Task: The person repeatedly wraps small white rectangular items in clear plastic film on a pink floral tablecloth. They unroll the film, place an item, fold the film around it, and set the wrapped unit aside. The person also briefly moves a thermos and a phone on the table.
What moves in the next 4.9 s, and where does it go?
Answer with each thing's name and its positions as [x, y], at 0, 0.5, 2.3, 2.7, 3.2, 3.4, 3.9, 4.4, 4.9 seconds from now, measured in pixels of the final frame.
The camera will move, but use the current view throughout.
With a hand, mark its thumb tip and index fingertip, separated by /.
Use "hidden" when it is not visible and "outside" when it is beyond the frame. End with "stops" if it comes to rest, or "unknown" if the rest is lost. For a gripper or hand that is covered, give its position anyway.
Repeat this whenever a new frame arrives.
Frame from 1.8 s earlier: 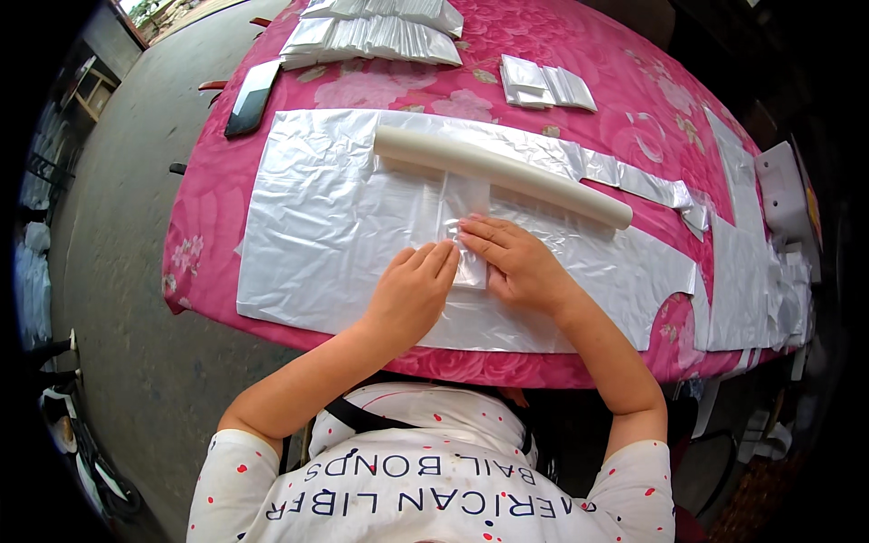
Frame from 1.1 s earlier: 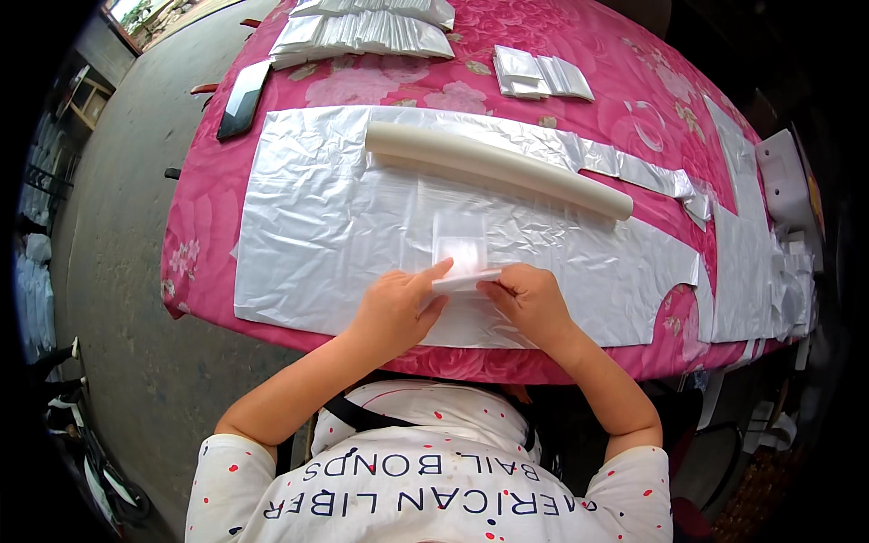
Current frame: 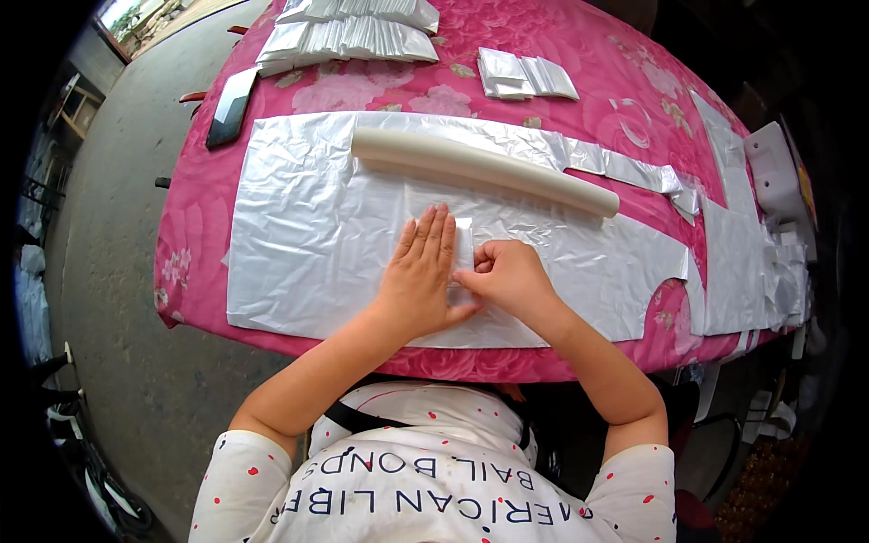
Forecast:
white plastic tube: [487, 164] [487, 164] [480, 188] [506, 254] [521, 256] [524, 254] [532, 252] stops
translucent white plastic bag: [455, 255] [440, 252] [501, 65] stops
translucent white plastic bag: [396, 233] [396, 233] [396, 233] [396, 233] [468, 227] [481, 226] [484, 229] [464, 227] [472, 230]
right hand: [465, 276]/[479, 277] [431, 256]/[430, 218] [553, 224]/[556, 186] [567, 295]/[569, 258] [688, 277]/[690, 270] [696, 276]/[699, 275] [539, 318]/[545, 289] [486, 363]/[494, 320] [604, 292]/[609, 289]

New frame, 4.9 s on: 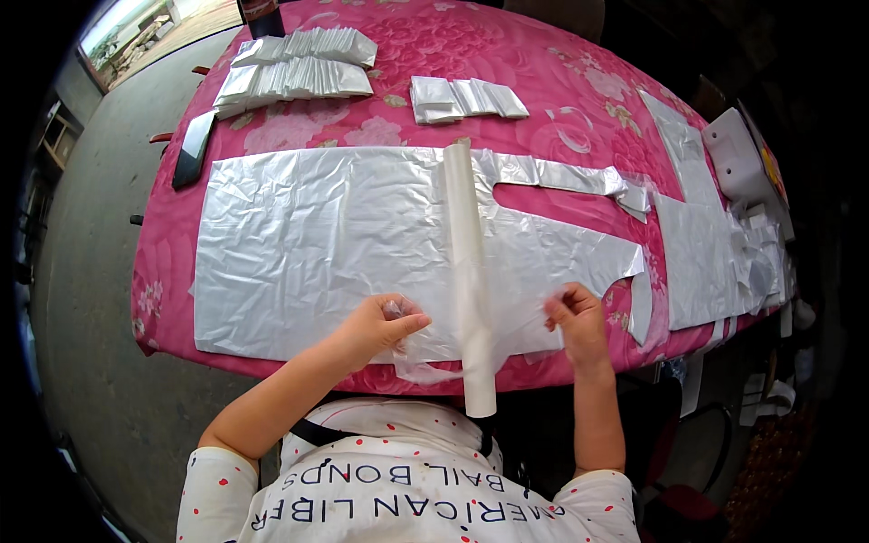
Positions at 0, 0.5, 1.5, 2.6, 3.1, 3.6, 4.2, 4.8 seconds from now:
white plastic tube: [470, 271] [468, 276] [483, 284] [482, 280] [482, 280] [482, 280] [279, 274] [222, 277]
translucent white plastic bag: [402, 252] [403, 252] [406, 253] [399, 247] [384, 247] [362, 247] [275, 253] [236, 257]
left hand: [427, 322]/[420, 321] [421, 320]/[419, 329] [457, 304]/[458, 254] [458, 308]/[456, 257] [464, 302]/[466, 255] [436, 157]/[460, 179] [201, 308]/[216, 295] [256, 400]/[231, 359]
right hand: [546, 301]/[551, 297] [462, 408]/[491, 391] [476, 411]/[492, 403] [622, 120]/[609, 99] [240, 298]/[236, 260] [497, 296]/[492, 255] [280, 319]/[262, 284] [211, 268]/[225, 208]

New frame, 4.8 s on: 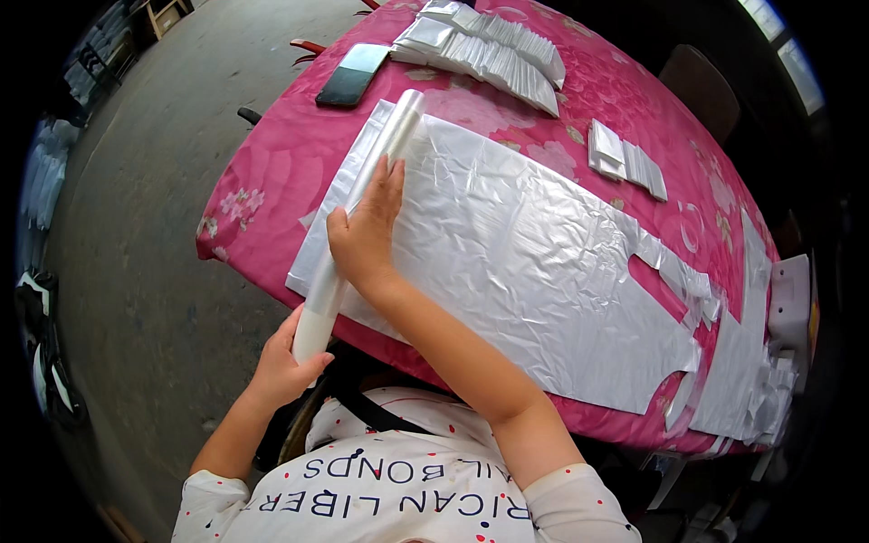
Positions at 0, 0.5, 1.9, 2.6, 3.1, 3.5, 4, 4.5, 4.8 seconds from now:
white plastic tube: [346, 221] [458, 236] [425, 333] [430, 368] [512, 314] [518, 308] [620, 282] [537, 308] [577, 214]
translucent white plastic bag: [356, 204] [474, 218] [452, 307] [546, 288] [531, 254] [540, 255] [512, 279] [518, 274] [513, 295]
left hand: [332, 361]/[313, 306] [374, 405]/[421, 374] [380, 394]/[398, 387] [380, 386]/[399, 348] [469, 373]/[501, 344] [464, 398]/[500, 345] [470, 410]/[508, 362] [457, 399]/[501, 362] [458, 389]/[497, 374]
right hand: [340, 206]/[387, 155] [461, 217]/[450, 183] [523, 238]/[519, 244] [628, 228]/[624, 230] [586, 216]/[584, 222] [592, 221]/[603, 206] [612, 301]/[631, 267] [543, 328]/[539, 290] [573, 233]/[577, 194]

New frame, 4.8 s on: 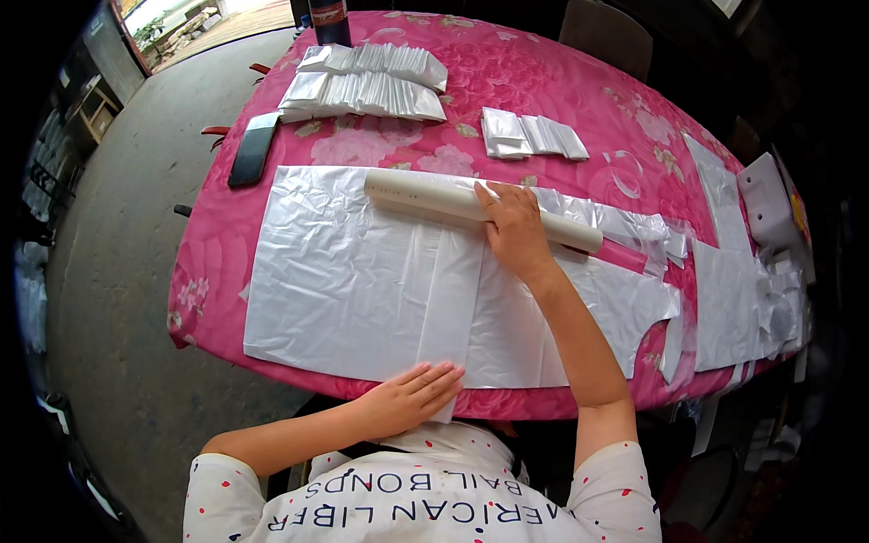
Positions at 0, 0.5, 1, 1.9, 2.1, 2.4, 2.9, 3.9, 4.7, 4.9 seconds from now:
translucent white plastic bag: [449, 305] [451, 329] [457, 337] [459, 293] [463, 300] [464, 327] [458, 304] [456, 304] [357, 411] [377, 388]
left hand: [425, 408]/[456, 384] [422, 415]/[456, 389] [443, 372]/[439, 312] [451, 347]/[453, 297] [440, 327]/[455, 293] [434, 360]/[459, 335] [442, 321]/[427, 279] [476, 345]/[446, 275] [364, 424]/[357, 422] [361, 401]/[359, 389]
right hand: [489, 227]/[477, 189] [469, 369]/[448, 348] [474, 334]/[468, 325] [475, 325]/[462, 287] [482, 310]/[465, 282] [484, 334]/[467, 323] [475, 317]/[478, 321] [474, 327]/[480, 292] [352, 415]/[334, 388] [400, 386]/[395, 382]

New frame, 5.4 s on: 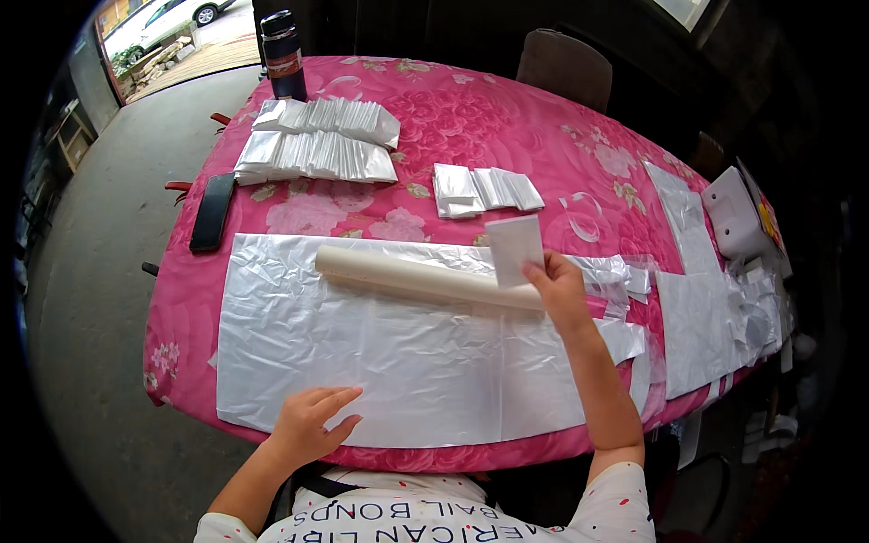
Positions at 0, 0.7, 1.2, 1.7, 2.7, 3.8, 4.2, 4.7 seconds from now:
white plastic tube: [437, 280] [428, 287] [460, 359] [491, 365] [502, 377] stops
translucent white plastic bag: [515, 250] [457, 184] stops
translucent white plastic bag: [401, 342] [401, 342] [401, 342] [410, 330] [432, 346] [417, 344] [417, 341] [406, 342]
left hand: [358, 420]/[360, 392] [390, 424]/[393, 393] [471, 415]/[475, 360] [490, 424]/[504, 373] [505, 431]/[506, 376] [384, 359]/[398, 332] [478, 386]/[481, 343] [477, 387]/[476, 344]
right hand: [523, 266]/[519, 260] [499, 321]/[500, 283] [502, 398]/[501, 364] [628, 338]/[638, 318] [546, 415]/[553, 404] [488, 477]/[500, 470] [491, 480]/[507, 474] [515, 274]/[501, 279]

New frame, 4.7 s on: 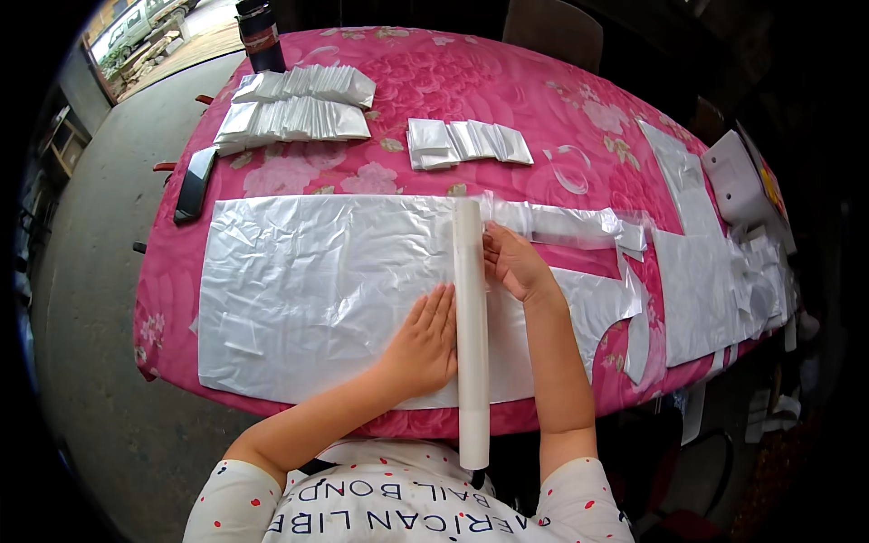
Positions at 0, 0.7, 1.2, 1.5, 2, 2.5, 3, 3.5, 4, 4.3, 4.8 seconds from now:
translucent white plastic bag: [380, 299] [376, 294] [369, 296] [369, 296] [367, 295] [366, 299] [368, 297] [357, 298] [358, 302] [362, 290] [334, 297]
right hand: [492, 224]/[480, 230] [304, 309]/[307, 265] [497, 247]/[508, 206] [495, 223]/[518, 187] [638, 214]/[661, 193] [510, 244]/[517, 237] [489, 221]/[507, 215] [570, 179]/[553, 163] [287, 221]/[296, 232] [244, 316]/[247, 276] [437, 369]/[438, 324]

